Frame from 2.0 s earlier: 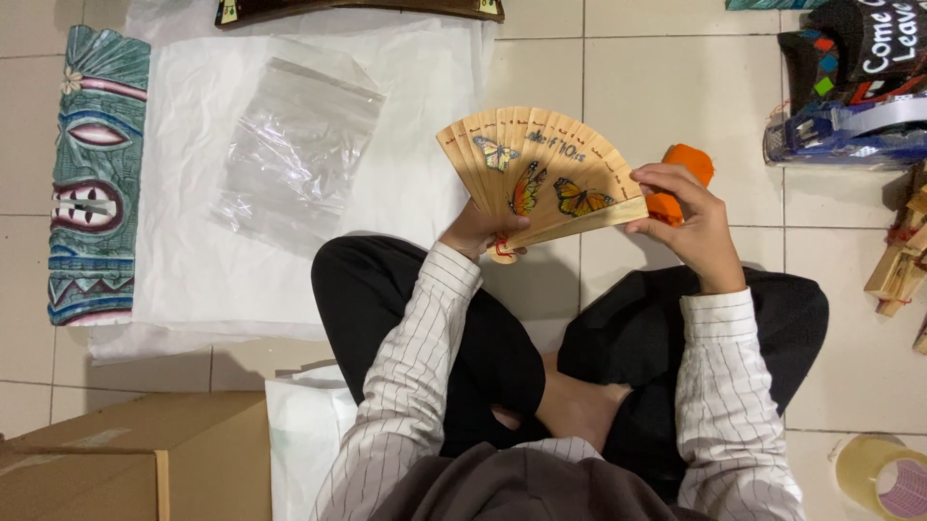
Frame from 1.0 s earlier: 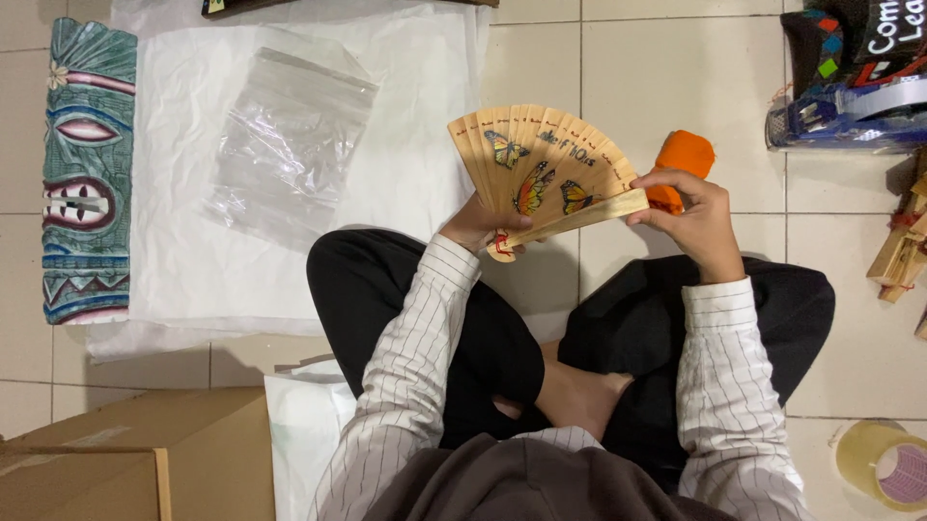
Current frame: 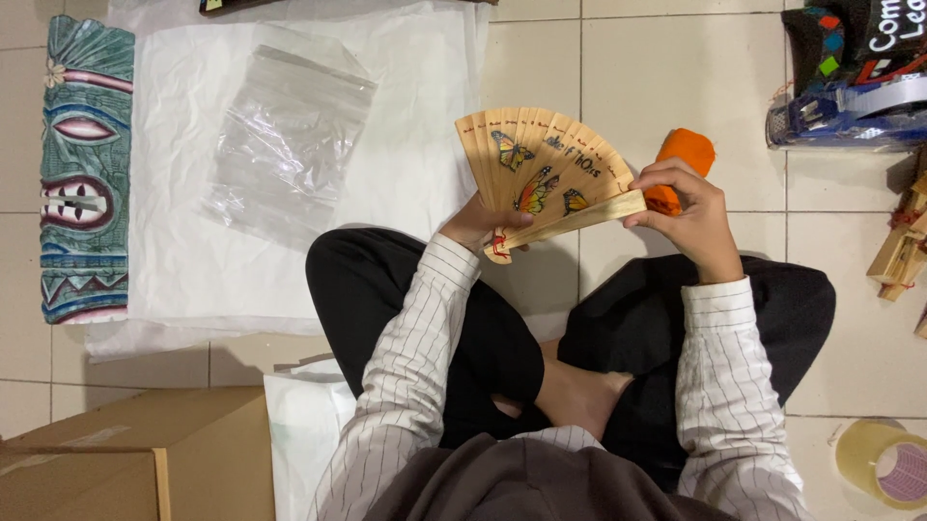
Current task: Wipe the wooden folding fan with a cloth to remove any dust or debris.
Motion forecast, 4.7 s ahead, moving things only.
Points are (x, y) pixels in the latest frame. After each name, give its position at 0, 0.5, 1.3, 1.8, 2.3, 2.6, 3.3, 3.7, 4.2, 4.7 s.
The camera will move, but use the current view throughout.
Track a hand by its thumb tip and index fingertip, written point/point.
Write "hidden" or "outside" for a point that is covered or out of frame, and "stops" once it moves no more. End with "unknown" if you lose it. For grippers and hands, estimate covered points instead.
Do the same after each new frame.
right hand: (621, 221)/(633, 185) (619, 221)/(629, 171) (619, 223)/(630, 185) (615, 228)/(622, 170) (614, 214)/(623, 173) (614, 216)/(624, 176) (611, 223)/(623, 167) (614, 230)/(625, 177) stops

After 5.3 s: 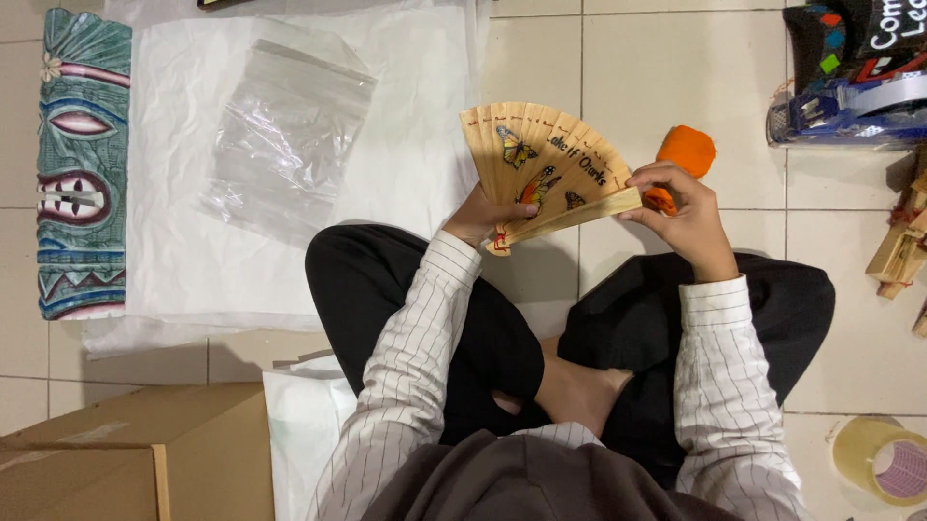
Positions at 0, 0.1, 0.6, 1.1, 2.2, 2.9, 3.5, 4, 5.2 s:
wooden folding fan with painted butterflies: (542, 169) (542, 171) (545, 175) (550, 180) (549, 179) (546, 176) (553, 184) (554, 186) (553, 176)
left hand: (542, 209)/(534, 165) (544, 208)/(536, 164) (546, 213)/(540, 170) (545, 221)/(544, 178) (548, 220)/(544, 181) (552, 212)/(544, 177) (548, 223)/(548, 185) (548, 225)/(549, 187) (565, 209)/(542, 187)
right hand: (616, 216)/(627, 182) (616, 218)/(627, 180) (615, 226)/(621, 167) (617, 219)/(628, 183) (613, 228)/(619, 186) (613, 228)/(620, 182) (614, 230)/(622, 194) (613, 233)/(620, 184) (624, 181)/(643, 156)

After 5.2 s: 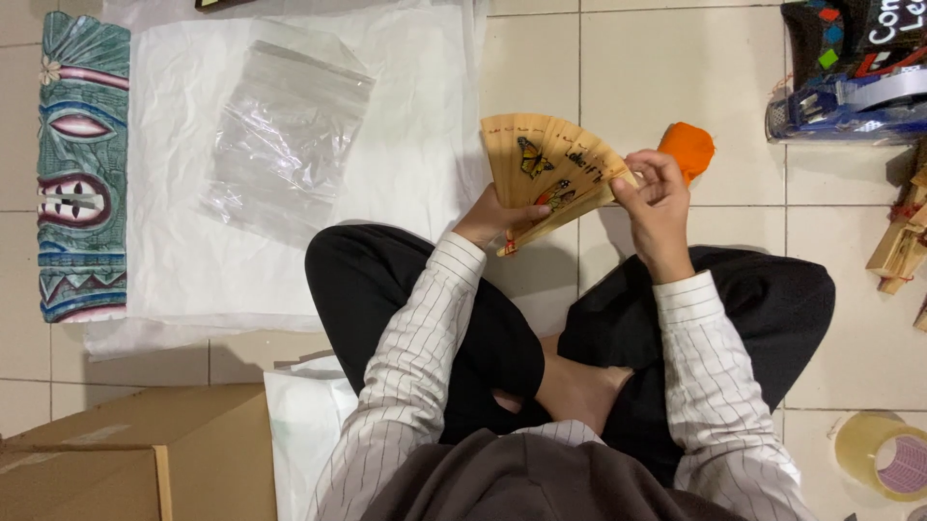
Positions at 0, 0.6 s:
left hand: (562, 206)/(540, 184) (567, 211)/(555, 223)
right hand: (621, 177)/(640, 152) (627, 154)/(664, 115)

